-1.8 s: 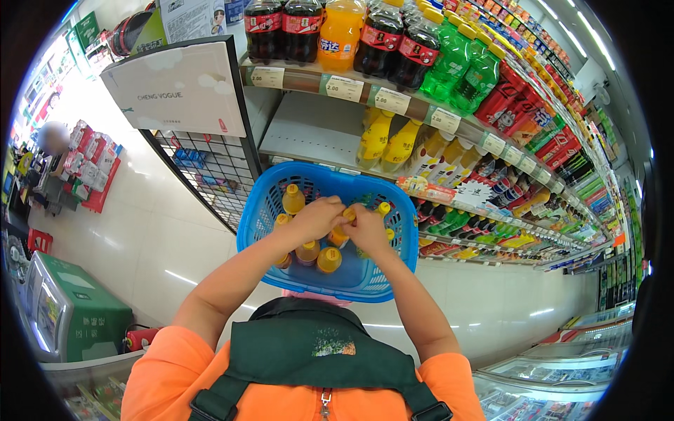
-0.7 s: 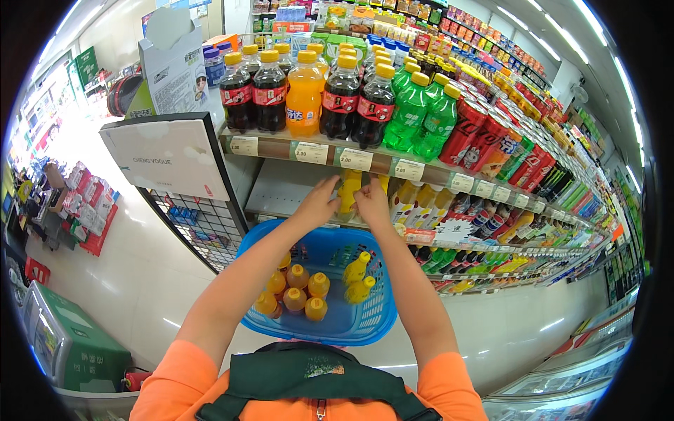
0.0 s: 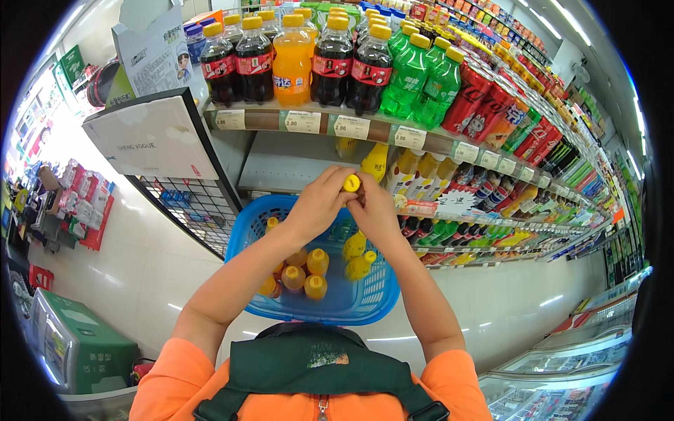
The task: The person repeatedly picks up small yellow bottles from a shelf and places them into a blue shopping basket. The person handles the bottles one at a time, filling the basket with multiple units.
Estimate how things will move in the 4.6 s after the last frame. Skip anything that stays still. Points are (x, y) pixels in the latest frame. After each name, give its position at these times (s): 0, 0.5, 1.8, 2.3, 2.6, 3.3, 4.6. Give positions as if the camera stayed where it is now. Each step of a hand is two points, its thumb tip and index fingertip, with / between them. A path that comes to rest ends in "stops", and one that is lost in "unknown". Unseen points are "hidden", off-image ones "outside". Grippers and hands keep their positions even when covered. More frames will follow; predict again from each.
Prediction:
yellow lemon drink bottle: (351, 187) (342, 274) (337, 282) stops
yellow lemon drink bottle: (374, 163) (374, 163) (374, 166) (359, 185) (357, 192) (345, 246) (333, 260)
left hand: (351, 195)/(353, 174) (345, 269)/(347, 256) (367, 167)/(364, 150) (356, 194)/(359, 174) (351, 203)/(355, 180) (340, 253)/(342, 237) (272, 233)/(268, 214)
right hand: (349, 196)/(354, 178) (343, 272)/(352, 262) (365, 160)/(379, 159) (353, 191)/(362, 175) (351, 198)/(359, 181) (339, 244)/(347, 237) (285, 226)/(285, 214)

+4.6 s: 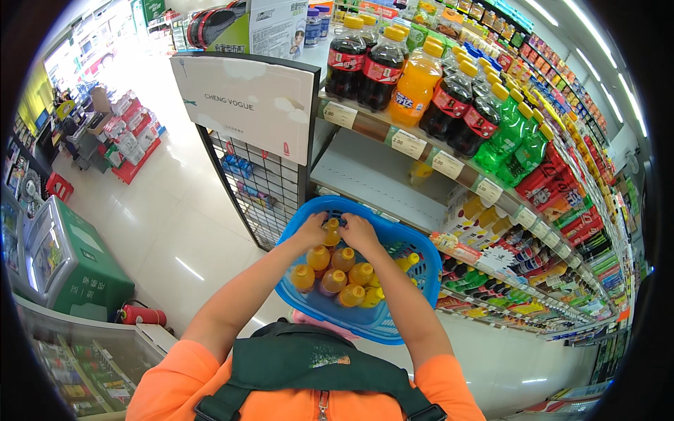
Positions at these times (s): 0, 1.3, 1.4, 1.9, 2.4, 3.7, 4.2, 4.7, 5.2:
orange juice bottle: (331, 233) (346, 162) (343, 158) (336, 158) (332, 148) stops
orange juice bottle: (318, 258) (318, 258) (318, 258) (318, 258) (318, 258) (323, 251) (354, 195) (371, 163) (364, 161)
left hand: (325, 232)/(326, 212) (340, 163)/(351, 146) (338, 160)/(348, 143) (332, 146)/(338, 132) (335, 157)/(338, 137) (328, 248)/(325, 234) (362, 185)/(362, 167) (366, 166)/(367, 144) (356, 162)/(358, 146)
right hand: (340, 229)/(343, 218) (346, 157)/(352, 144) (343, 152)/(349, 142) (337, 137)/(341, 123) (337, 140)/(343, 128) (330, 251)/(332, 234) (346, 198)/(366, 164) (364, 172)/(375, 153) (360, 158)/(367, 145)

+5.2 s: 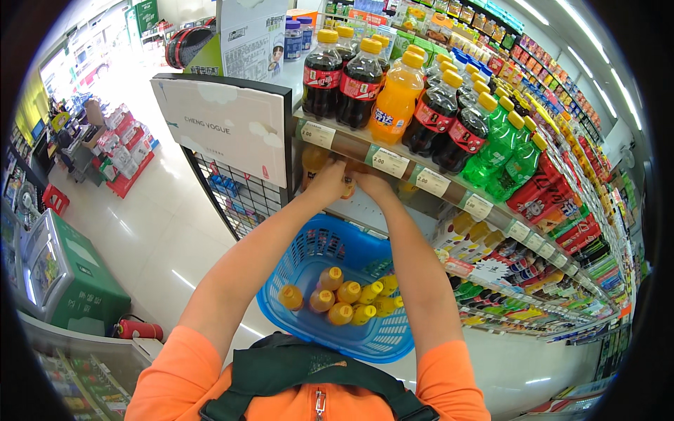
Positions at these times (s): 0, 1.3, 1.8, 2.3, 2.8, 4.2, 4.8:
orange juice bottle: (292, 297) (296, 299) (298, 300) (306, 263) (339, 202) (339, 182) (339, 181)
left hand: (341, 180)/(344, 162) (290, 304)/(295, 286) (300, 292)/(301, 275) (318, 253)/(316, 234) (341, 191)/(334, 184) (333, 181)/(329, 165) (340, 283)/(339, 261)
right hand: (347, 175)/(354, 160) (297, 310)/(306, 287) (294, 303)/(308, 285) (307, 266)/(323, 239) (339, 203)/(358, 179) (336, 181)/(354, 174) (339, 277)/(338, 252)

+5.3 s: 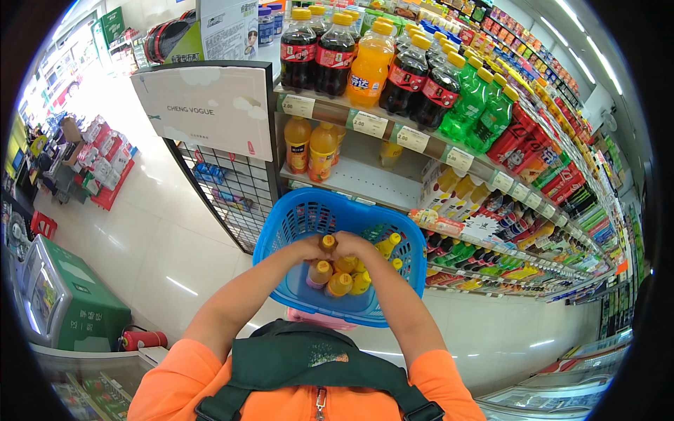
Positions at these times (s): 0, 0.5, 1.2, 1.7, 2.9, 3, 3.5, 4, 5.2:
pink-label peach juice bottle: (325, 248) (334, 206) (357, 163) (361, 151) (350, 150) (350, 150) (350, 150) (350, 150) hidden
pink-label peach juice bottle: (318, 274) (318, 274) (318, 274) (318, 274) (319, 273) (319, 273) (319, 274) (324, 240) (350, 161)
left hand: (334, 256)/(331, 245) (340, 204)/(329, 187) (361, 169)/(352, 147) (358, 162)/(352, 147) (318, 279)/(328, 252) (324, 287)/(329, 262) (322, 286)/(326, 260) (328, 248)/(329, 223) (353, 165)/(348, 139)
right hand: (331, 261)/(330, 245) (337, 206)/(343, 186) (348, 180)/(367, 147) (353, 162)/(363, 149) (332, 267)/(328, 249) (331, 276)/(329, 259) (326, 279)/(330, 264) (331, 245)/(334, 216) (348, 171)/(362, 154)

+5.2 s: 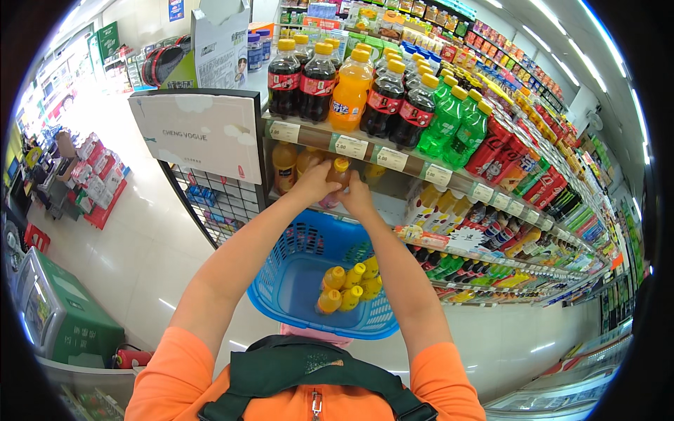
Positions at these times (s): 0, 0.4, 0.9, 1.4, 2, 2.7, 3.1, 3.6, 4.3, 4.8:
green-label orange drink bottle: (334, 278) (334, 278) (334, 278) (335, 277) (346, 240) (368, 190) (373, 183) (363, 180) stops
left hand: (338, 186)/(333, 161) (327, 182)/(325, 158) (322, 228)/(327, 205) (336, 285)/(336, 268) (344, 235)/(346, 221) (363, 182)/(361, 172) (368, 182)/(363, 173) (353, 211)/(360, 193) (338, 220)/(344, 207) (322, 288)/(335, 269)
right hand: (334, 192)/(346, 176) (329, 185)/(346, 177) (343, 228)/(348, 208) (338, 288)/(341, 271) (349, 233)/(352, 220) (370, 182)/(373, 170) (370, 172)/(372, 167) (370, 162)/(373, 154) (353, 185)/(367, 186) (342, 274)/(342, 258)

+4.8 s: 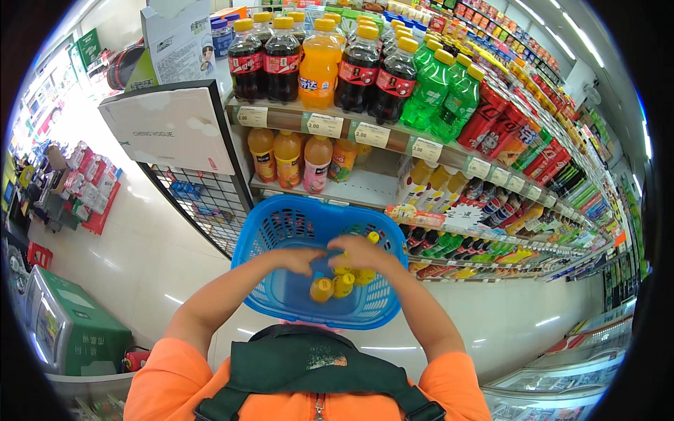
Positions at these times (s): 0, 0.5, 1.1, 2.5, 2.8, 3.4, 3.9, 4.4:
yellow lemon drink bottle: (343, 267) (343, 267) (343, 267) (343, 267) (343, 267) (347, 259) (349, 254) (388, 185)
green-label orange drink bottle: (321, 289) (321, 286) (342, 204) (350, 164) stops
left hand: (313, 275)/(327, 254) (324, 300)/(328, 280) (343, 215)/(347, 189) (342, 183)/(340, 153) (339, 192)/(342, 169) (345, 266)/(348, 252) (346, 250)/(352, 236) (377, 192)/(386, 172)
right hand: (333, 260)/(333, 243) (328, 290)/(333, 278) (335, 227)/(352, 192) (340, 177)/(356, 162) (344, 183)/(359, 164) (348, 263)/(355, 250) (353, 246)/(363, 235) (393, 185)/(396, 169)

